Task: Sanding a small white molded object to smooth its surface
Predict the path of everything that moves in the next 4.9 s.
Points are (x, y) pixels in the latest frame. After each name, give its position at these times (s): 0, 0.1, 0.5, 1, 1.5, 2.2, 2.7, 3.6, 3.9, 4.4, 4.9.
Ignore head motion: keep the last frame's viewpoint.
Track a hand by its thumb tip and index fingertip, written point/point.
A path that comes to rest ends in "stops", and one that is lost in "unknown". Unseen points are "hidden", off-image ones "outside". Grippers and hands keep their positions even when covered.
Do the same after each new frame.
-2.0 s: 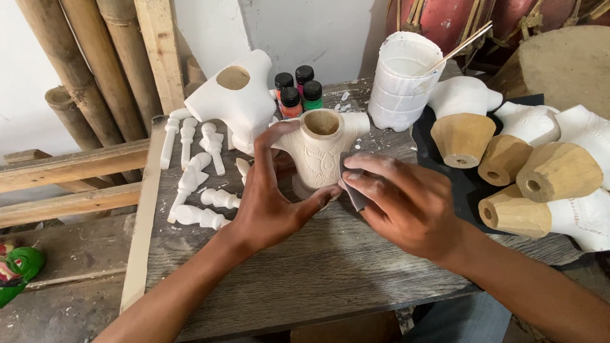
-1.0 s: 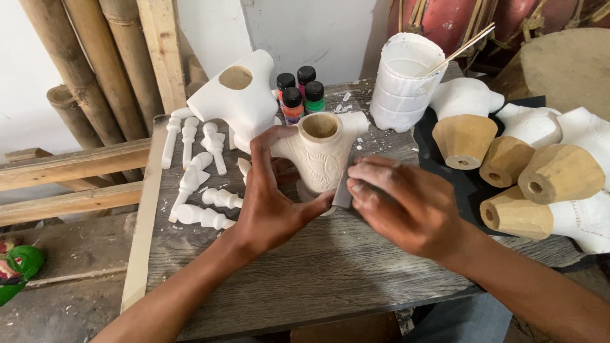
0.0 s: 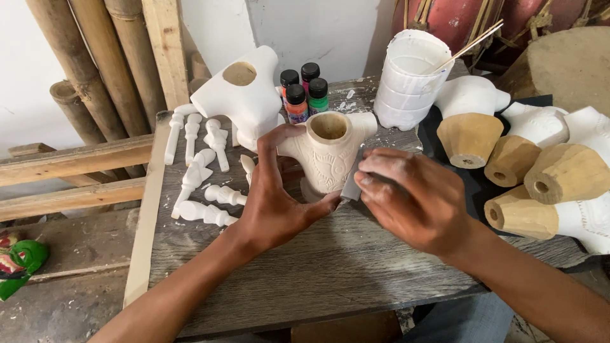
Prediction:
small gray sandpaper piece: (352, 183) (347, 195) (352, 187) (349, 197) (355, 181) (361, 171) (364, 168) (347, 191) (348, 190) (370, 151) (382, 152)
right hand: (356, 181)/(365, 180) (348, 195)/(367, 196) (354, 179)/(364, 186) (361, 197)/(366, 195) (357, 171)/(368, 178) (367, 180)/(363, 177) (367, 169)/(372, 174) (350, 187)/(358, 186) (353, 187)/(367, 195) (371, 166)/(378, 158) (375, 169)/(392, 150)

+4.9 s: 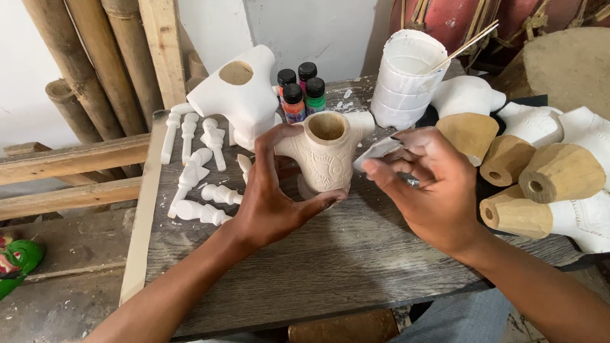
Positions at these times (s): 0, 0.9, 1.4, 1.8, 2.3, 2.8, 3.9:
small gray sandpaper piece: (376, 152) (387, 159) (389, 158) (386, 162) (392, 161) (348, 183) (349, 179)
right hand: (369, 169)/(386, 150) (365, 164)/(368, 164) (364, 169)/(365, 164) (363, 173)/(364, 178) (381, 159)/(365, 147) (358, 173)/(359, 170) (362, 162)/(359, 166)

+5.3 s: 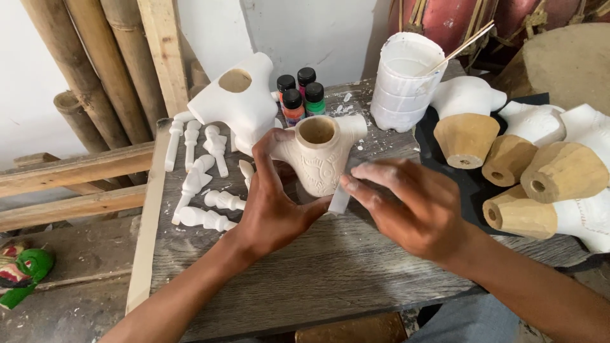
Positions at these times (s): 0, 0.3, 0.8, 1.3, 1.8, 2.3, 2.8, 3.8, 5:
small gray sandpaper piece: (340, 195) (338, 197) (348, 186) (341, 199) (348, 191) (352, 186) (361, 179) (352, 195) (339, 200)
left hand: (336, 198)/(287, 135) (336, 198)/(286, 135) (339, 201)/(289, 138) (338, 198)/(288, 135) (340, 201)/(293, 140) (340, 202)/(294, 141) (349, 207)/(292, 137) (345, 206)/(293, 138) (337, 199)/(291, 137)
right hand: (345, 186)/(348, 181) (348, 190)/(345, 185) (354, 178)/(360, 177) (349, 194)/(345, 184) (350, 176)/(359, 179) (367, 175)/(357, 171) (373, 175)/(361, 167) (349, 200)/(365, 192) (345, 198)/(345, 192)

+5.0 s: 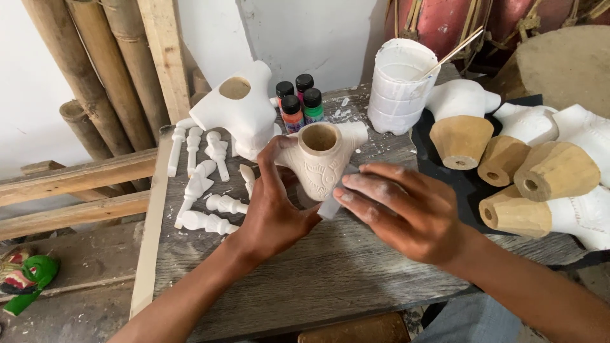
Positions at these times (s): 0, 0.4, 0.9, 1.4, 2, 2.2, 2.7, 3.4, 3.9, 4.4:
small gray sandpaper piece: (334, 200) (342, 194) (347, 190) (339, 202) (345, 196) (342, 201) (349, 191) (374, 162) (372, 161) (377, 158)
left hand: (333, 200)/(287, 140) (336, 203)/(284, 136) (342, 204)/(293, 146) (338, 200)/(290, 142) (342, 203)/(288, 143) (336, 200)/(284, 141) (344, 203)/(291, 144) (343, 203)/(288, 136) (347, 208)/(291, 142) (348, 207)/(289, 141)
right hand: (339, 197)/(339, 192) (348, 187)/(349, 188) (348, 184)/(353, 184) (341, 201)/(341, 192) (346, 191)/(349, 190) (352, 198)/(344, 195) (348, 189)/(357, 184) (370, 177)/(379, 147) (361, 174)/(363, 158) (362, 171)/(372, 157)

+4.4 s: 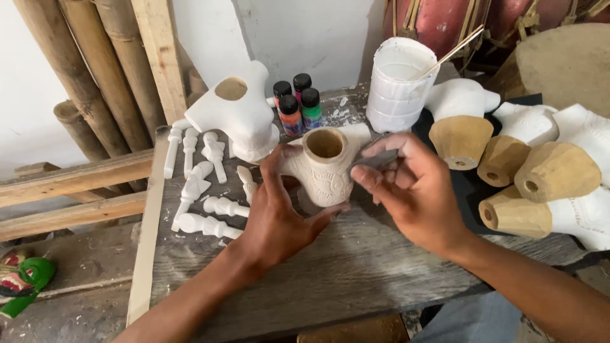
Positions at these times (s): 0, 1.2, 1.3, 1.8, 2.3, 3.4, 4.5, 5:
small gray sandpaper piece: (374, 162) (366, 180) (362, 181) (363, 180) (366, 179) (373, 174) (374, 174) (355, 183)
right hand: (358, 175)/(369, 160) (349, 193)/(359, 180) (346, 195)/(355, 182) (351, 184)/(362, 178) (353, 188)/(359, 182) (357, 182)/(364, 176) (357, 181)/(364, 174) (347, 188)/(354, 181)

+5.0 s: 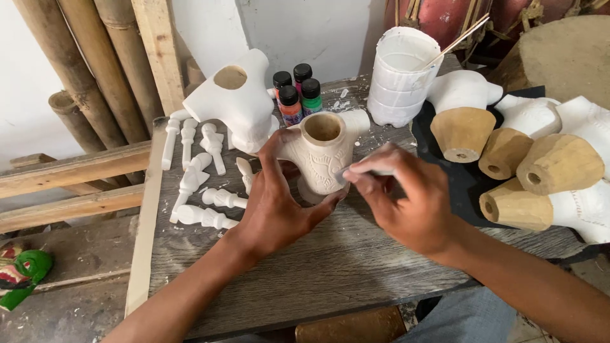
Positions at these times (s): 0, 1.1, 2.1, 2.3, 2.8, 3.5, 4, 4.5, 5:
small gray sandpaper piece: (357, 172) (346, 176) (360, 177) (358, 179) (347, 177) (354, 181) (335, 179) (349, 179) (350, 181)
left hand: (339, 197)/(291, 134) (340, 194)/(292, 133) (341, 194)/(285, 127) (342, 196)/(289, 127) (339, 193)/(290, 132) (333, 187)/(295, 134) (335, 192)/(290, 129) (327, 177)/(293, 130) (330, 189)/(289, 124)
right hand: (350, 178)/(357, 171) (352, 178)/(348, 180) (361, 190)/(369, 162) (351, 187)/(350, 178) (347, 183)/(357, 171) (347, 185)/(360, 181) (344, 186)/(354, 181) stops

